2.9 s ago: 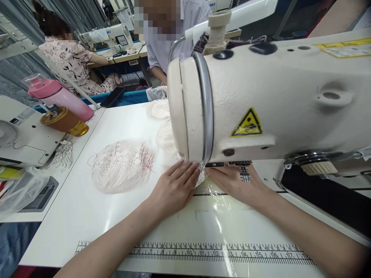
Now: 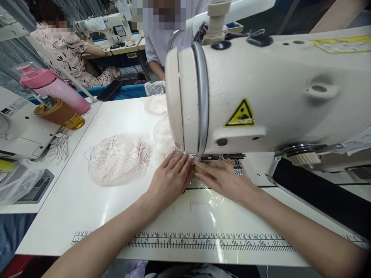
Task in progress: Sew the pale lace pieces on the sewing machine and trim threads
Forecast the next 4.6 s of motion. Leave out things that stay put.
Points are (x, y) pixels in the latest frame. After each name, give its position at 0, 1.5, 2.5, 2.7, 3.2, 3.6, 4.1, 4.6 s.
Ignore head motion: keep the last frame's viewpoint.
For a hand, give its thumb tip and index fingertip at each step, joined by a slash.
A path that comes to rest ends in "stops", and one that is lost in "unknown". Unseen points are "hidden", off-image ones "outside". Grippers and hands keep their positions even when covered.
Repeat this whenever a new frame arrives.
pale lace piece: (175, 153) (166, 141) stops
pale lace piece: (119, 159) (114, 163) (182, 208) (183, 196) (180, 181) (180, 181) (179, 180) (178, 177)
left hand: (191, 171)/(194, 160) (119, 159)/(124, 155) (196, 193)/(201, 179) (196, 183)/(202, 168) (191, 172)/(196, 163) (190, 172)/(197, 163) (192, 171)/(199, 161) (167, 216)/(185, 213)
right hand: (199, 172)/(196, 163) (212, 162)/(200, 159) (213, 170)/(203, 177) (214, 168)/(206, 173) (213, 169)/(202, 168) (209, 170)/(199, 166) (212, 167)/(202, 164) (212, 171)/(198, 176)

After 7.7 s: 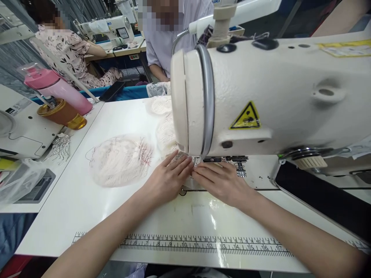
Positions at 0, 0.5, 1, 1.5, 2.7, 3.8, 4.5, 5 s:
pale lace piece: (180, 159) (180, 157) (179, 158) (179, 155) (181, 159) (182, 159) (182, 166) (179, 163)
left hand: (180, 175)/(194, 164) (188, 177)/(196, 162) (193, 179)/(197, 164) (194, 174)/(197, 161) (183, 176)/(186, 180) (189, 185)/(197, 166) (179, 181)/(196, 165) (187, 182)/(195, 163)
right hand: (206, 172)/(198, 174) (209, 172)/(199, 174) (211, 168)/(204, 166) (210, 169)/(200, 161) (203, 178)/(197, 178) (198, 187)/(194, 191) (194, 184)/(192, 190) (201, 181)/(197, 188)

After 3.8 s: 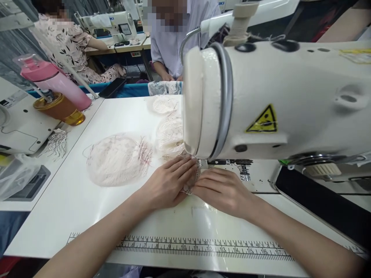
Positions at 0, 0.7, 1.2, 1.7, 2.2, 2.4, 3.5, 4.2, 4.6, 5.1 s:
pale lace piece: (183, 160) (184, 167) (182, 164) (183, 161) (183, 161) (182, 159) (179, 151) (176, 149) stops
left hand: (189, 186)/(198, 167) (179, 182)/(196, 166) (187, 183)/(195, 164) (193, 181)/(198, 164) (196, 184)/(201, 165) (195, 184)/(203, 170) (187, 174)/(196, 164) (192, 177)/(197, 164) stops
right hand: (198, 188)/(195, 192) (195, 186)/(192, 192) (202, 182)/(197, 189) (210, 176)/(213, 184) (209, 174)/(205, 174) (212, 173)/(202, 172) (206, 171)/(198, 173) (211, 165)/(197, 161) (213, 167)/(202, 161) (204, 172)/(200, 165)

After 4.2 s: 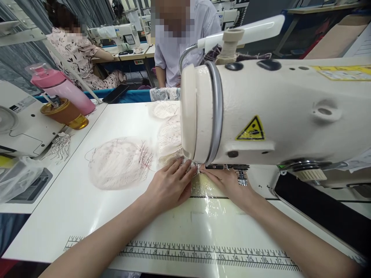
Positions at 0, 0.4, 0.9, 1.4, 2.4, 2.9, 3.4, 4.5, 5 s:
pale lace piece: (120, 163) (120, 163) (120, 163) (120, 163) (120, 163) (121, 163) (122, 164) (137, 231) (196, 222)
left hand: (191, 182)/(196, 169) (192, 180)/(195, 168) (193, 180)/(196, 166) (192, 179)/(196, 168) (196, 181)/(195, 165) (124, 161)/(126, 164) (127, 161)/(132, 164) (141, 175)/(144, 178) (207, 202)/(209, 185)
right hand: (210, 170)/(196, 166) (213, 172)/(201, 166) (203, 178)/(199, 170) (203, 178)/(201, 171) unknown

